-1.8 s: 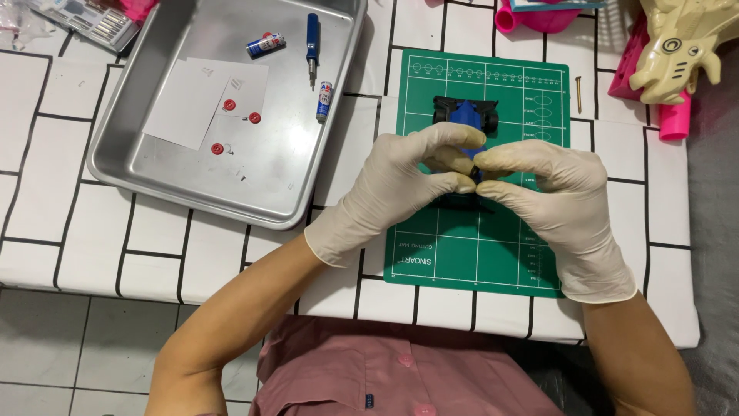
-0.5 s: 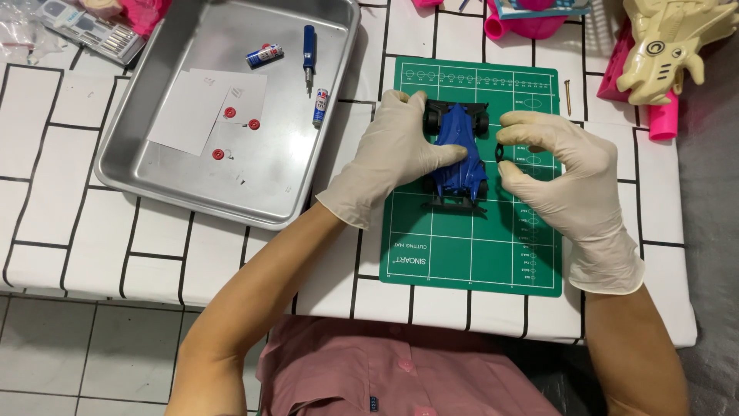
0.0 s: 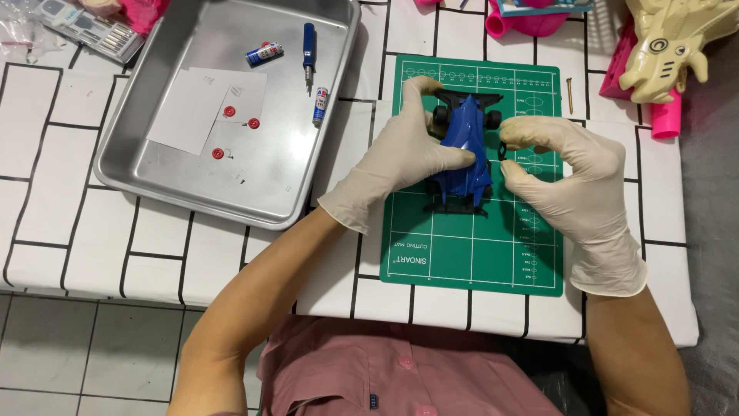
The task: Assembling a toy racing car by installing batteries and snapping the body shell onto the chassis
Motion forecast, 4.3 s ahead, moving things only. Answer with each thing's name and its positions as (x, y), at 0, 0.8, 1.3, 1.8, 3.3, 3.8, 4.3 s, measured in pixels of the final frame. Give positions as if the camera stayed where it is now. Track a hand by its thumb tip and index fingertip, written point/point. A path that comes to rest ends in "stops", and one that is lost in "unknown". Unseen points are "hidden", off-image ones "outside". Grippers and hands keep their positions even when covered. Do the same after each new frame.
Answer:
blue toy racing car: (464, 150) (447, 139) (445, 141) (447, 142) (447, 126) stops
small black plastic clip: (502, 150) (474, 177) (466, 189) (466, 189) (475, 166) stops
left hand: (472, 159)/(440, 93) (454, 125)/(435, 96) (459, 133)/(433, 107) (461, 133)/(443, 107) (452, 118)/(427, 95) (451, 112)/(428, 88) (448, 116)/(429, 98)
right hand: (507, 154)/(506, 134) (476, 170)/(480, 161) (466, 189)/(468, 176) (461, 174)/(471, 181) (466, 167)/(484, 159) (467, 162)/(487, 151) (475, 167)/(486, 149)

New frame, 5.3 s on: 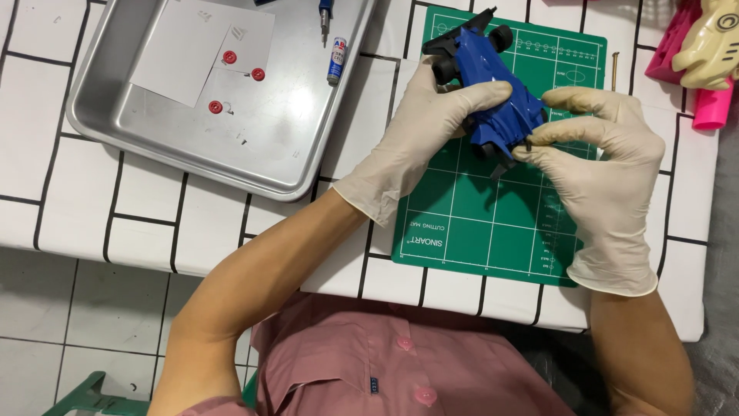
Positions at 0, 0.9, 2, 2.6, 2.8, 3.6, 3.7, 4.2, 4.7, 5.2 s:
blue toy racing car: (492, 91) (495, 88) (499, 76) (499, 77) (502, 81) (502, 119) (501, 118) (494, 124) stops
left hand: (506, 88)/(473, 60) (508, 83)/(474, 52) (507, 82)/(469, 48) (506, 78)/(474, 42) (508, 76)/(481, 41) (514, 121)/(463, 29) (515, 121)/(467, 24) (509, 123)/(487, 39) (506, 124)/(494, 44) (513, 73)/(521, 41)
right hand: (509, 145)/(535, 134) (523, 130)/(537, 135) (543, 120)/(604, 69) (545, 123)/(579, 81) (595, 107)/(594, 82) (527, 133)/(531, 113) (528, 132)/(530, 113) (513, 139)/(522, 113) (518, 136)/(524, 112) (541, 121)/(540, 106)

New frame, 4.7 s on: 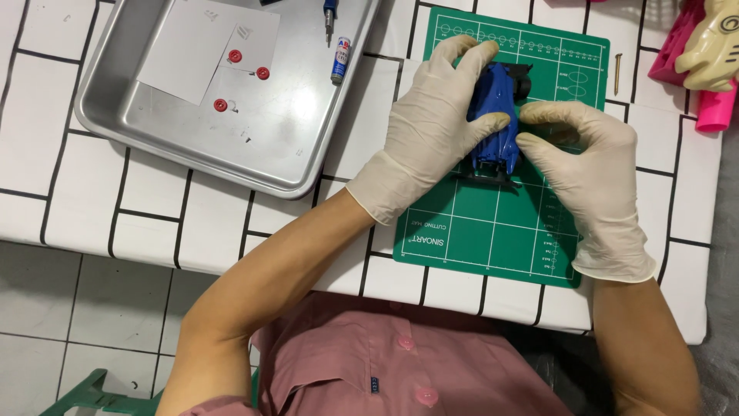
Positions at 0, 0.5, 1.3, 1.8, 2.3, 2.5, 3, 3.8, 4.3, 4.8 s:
small red roller: (263, 73) (263, 73) (263, 73) (263, 73) (431, 140) (475, 161) (463, 166) (456, 179) stops
left hand: (505, 124)/(493, 45) (510, 72)/(518, 40) (258, 72)/(260, 44) (256, 67)/(255, 47) (420, 151)/(424, 138) (465, 170)/(465, 152) (458, 165)/(446, 155) (453, 185)/(452, 168) (452, 176)/(451, 165) (440, 175)/(455, 164)
right hand: (517, 136)/(523, 112) (539, 121)/(538, 106) (544, 119)/(541, 106) (548, 118)/(545, 105) (518, 139)/(534, 122) (491, 160)/(507, 141) (506, 143)/(510, 137) (516, 136)/(520, 131) stops

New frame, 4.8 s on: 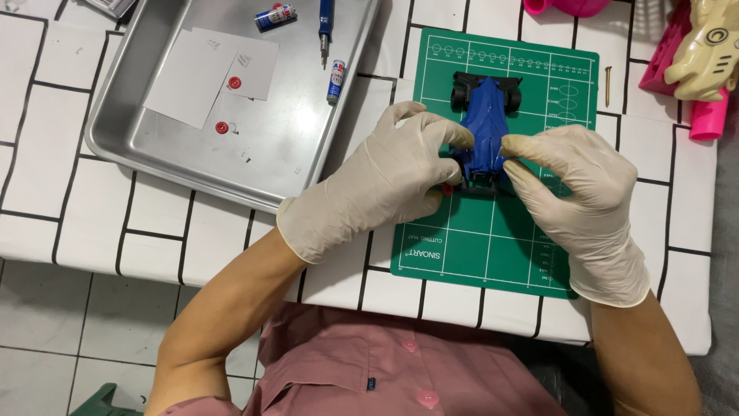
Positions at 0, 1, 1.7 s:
small red roller: (234, 82) (234, 82) (381, 99)
left hand: (434, 188)/(449, 178) (225, 86)/(241, 74) (387, 108)/(388, 61)

